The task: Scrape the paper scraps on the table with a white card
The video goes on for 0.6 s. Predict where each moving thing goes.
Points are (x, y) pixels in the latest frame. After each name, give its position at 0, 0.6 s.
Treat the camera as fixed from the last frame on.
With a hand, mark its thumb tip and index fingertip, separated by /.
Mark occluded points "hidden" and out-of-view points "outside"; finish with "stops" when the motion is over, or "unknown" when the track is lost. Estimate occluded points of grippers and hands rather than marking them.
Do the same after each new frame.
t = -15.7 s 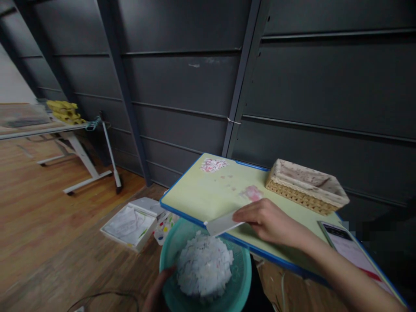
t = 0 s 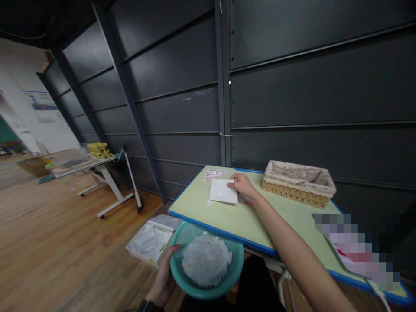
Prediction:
white card: (224, 192) (218, 204)
small white paper scraps: (209, 203) (202, 218)
right hand: (229, 186)/(228, 184) (222, 195)/(222, 193)

